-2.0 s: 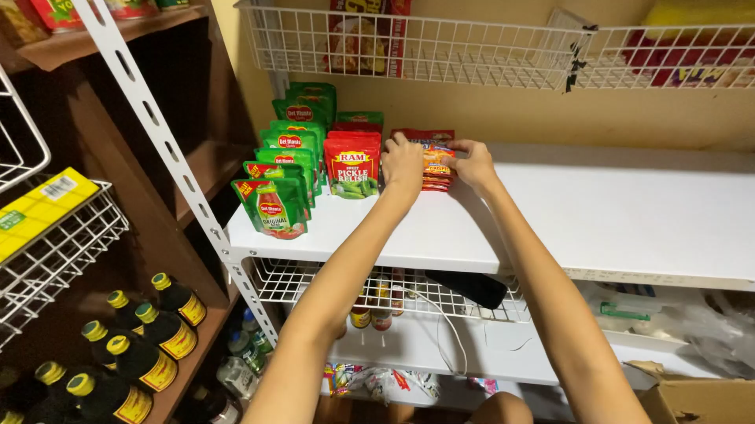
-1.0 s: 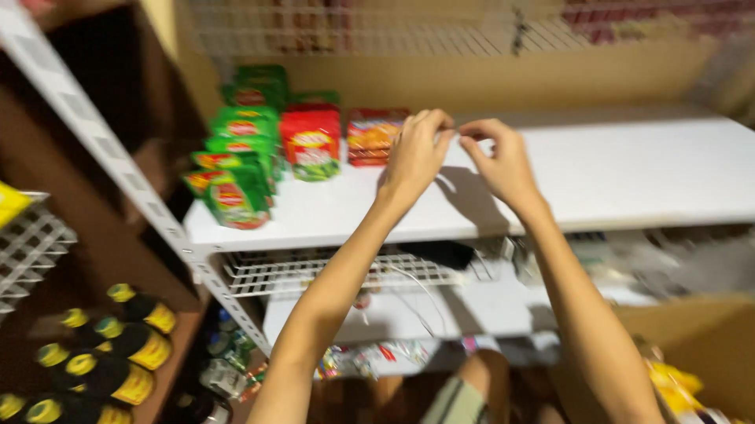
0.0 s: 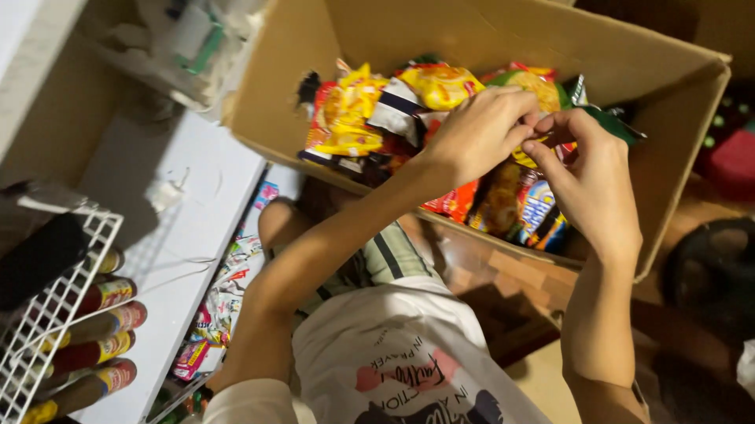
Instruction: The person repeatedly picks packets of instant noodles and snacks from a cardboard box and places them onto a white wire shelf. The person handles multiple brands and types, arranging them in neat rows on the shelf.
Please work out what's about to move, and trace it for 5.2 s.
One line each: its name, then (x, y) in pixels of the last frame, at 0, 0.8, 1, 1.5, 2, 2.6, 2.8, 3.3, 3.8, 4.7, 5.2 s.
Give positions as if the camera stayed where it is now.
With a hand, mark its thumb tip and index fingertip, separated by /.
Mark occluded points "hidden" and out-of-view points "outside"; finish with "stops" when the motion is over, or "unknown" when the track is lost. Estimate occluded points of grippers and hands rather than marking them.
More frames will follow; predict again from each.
black Crispy Fry packet: (521, 207) (531, 191) (524, 190) (407, 175) (278, 272) (125, 365) outside outside outside outside outside
left hand: (528, 126)/(523, 121) (504, 226)/(516, 222) (495, 236)/(519, 215) (394, 195)/(384, 159) (238, 281)/(257, 260) (73, 386)/(101, 361) outside outside outside outside outside
right hand: (527, 143)/(544, 128) (535, 246)/(526, 228) (548, 245)/(528, 226) (462, 154)/(495, 108) (298, 228)/(323, 234) (161, 280)/(169, 289) (90, 350)/(41, 305) outside outside outside outside

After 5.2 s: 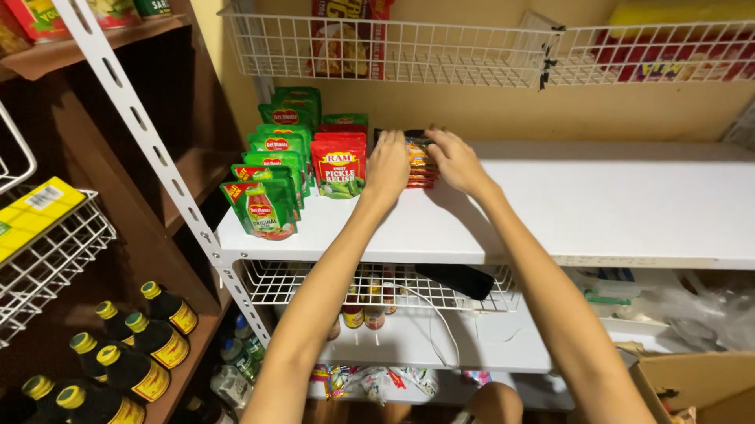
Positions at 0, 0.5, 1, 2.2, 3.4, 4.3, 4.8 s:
black Crispy Fry packet: (418, 150) (404, 168) (404, 168) (404, 168) (404, 168) (404, 168) hidden
black Crispy Fry packet: outside outside outside outside (542, 297) (408, 134) (406, 145)
left hand: (403, 151)/(397, 134) (663, 315)/(657, 302) outside outside (513, 283)/(496, 264) (376, 132)/(378, 121) (381, 143)/(379, 137)
right hand: (433, 148)/(430, 133) (661, 329)/(668, 307) outside outside (563, 287)/(558, 287) (444, 131)/(453, 114) (424, 142)/(431, 131)

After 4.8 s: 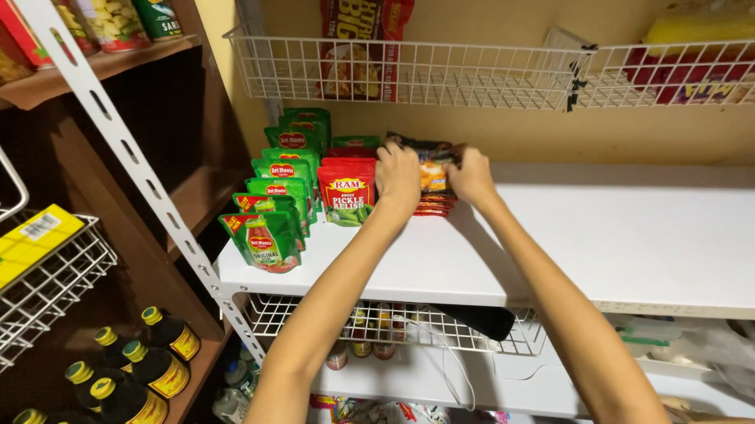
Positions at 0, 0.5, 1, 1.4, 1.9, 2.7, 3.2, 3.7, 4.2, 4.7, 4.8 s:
black Crispy Fry packet: (429, 165) (428, 169) (424, 167) (402, 170) stops
left hand: (405, 164)/(403, 158) (404, 171)/(399, 162) (410, 182)/(409, 164) (515, 175)/(513, 170) outside outside outside outside outside outside outside
right hand: (447, 162)/(454, 151) (446, 163)/(450, 156) (433, 164)/(437, 154) (524, 178)/(524, 165) outside outside outside outside outside outside outside

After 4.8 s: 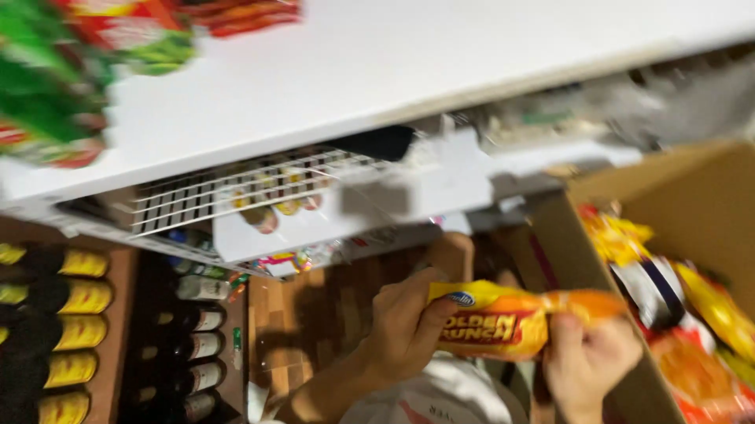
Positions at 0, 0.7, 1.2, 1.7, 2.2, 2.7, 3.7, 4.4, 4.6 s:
orange Golden Crunch packet: (501, 323) outside outside outside outside outside stops
left hand: (456, 294)/(445, 291) (184, 15)/outside outside outside outside outside outside outside outside
right hand: (562, 308)/(554, 312) outside outside outside outside outside outside outside outside

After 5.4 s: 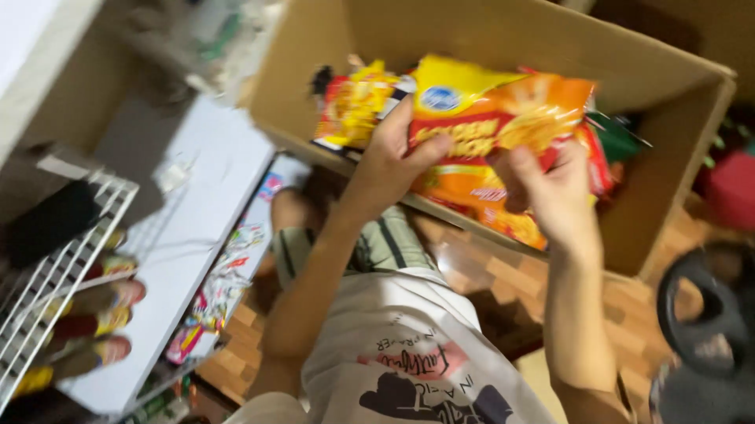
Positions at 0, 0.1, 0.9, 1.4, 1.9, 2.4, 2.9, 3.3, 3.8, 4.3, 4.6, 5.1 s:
orange Golden Crunch packet: (495, 135) (424, 152) (96, 341) outside outside outside outside outside hidden hidden hidden hidden
orange Golden Crunch packet: (510, 218) (510, 218) (510, 218) (510, 218) (510, 218) (510, 218) (510, 218) (510, 218) (510, 218) (510, 218) (510, 218) (531, 271)
left hand: (449, 135)/(451, 99) (375, 133)/(388, 128) (49, 355)/(93, 346) outside outside outside outside outside outside (558, 93)/(548, 68) (634, 162)/(627, 151) (549, 251)/(557, 241)
right hand: (517, 146)/(514, 154) (457, 151)/(458, 171) (171, 273)/(158, 258) outside outside outside outside outside outside (552, 110)/(571, 77) (630, 183)/(646, 167) (568, 271)/(572, 254)

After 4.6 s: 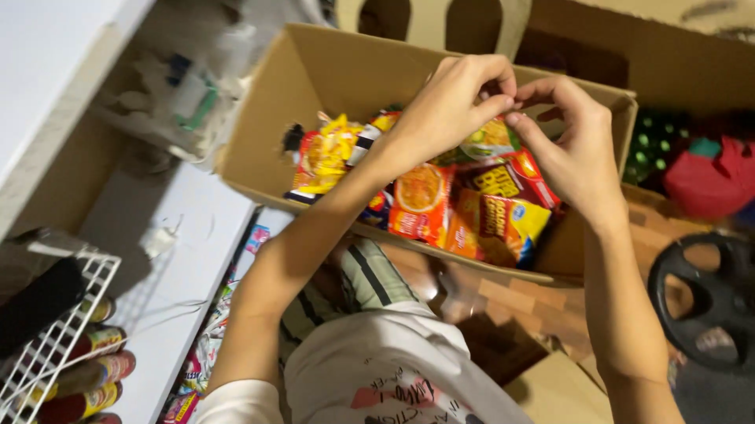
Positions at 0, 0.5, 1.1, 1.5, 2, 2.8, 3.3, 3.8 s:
orange Golden Crunch packet: (495, 226) (482, 234) (481, 246) (498, 130) (302, 275) (34, 374) outside outside
left hand: (510, 97)/(504, 90) (497, 214)/(501, 203) (479, 236)/(490, 227) (459, 133)/(451, 98) (249, 281)/(265, 271) outside outside outside
right hand: (512, 114)/(520, 98) (515, 226)/(517, 212) (515, 249)/(505, 232) (545, 153)/(542, 132) (332, 275)/(341, 276) (119, 333)/(74, 288) outside outside

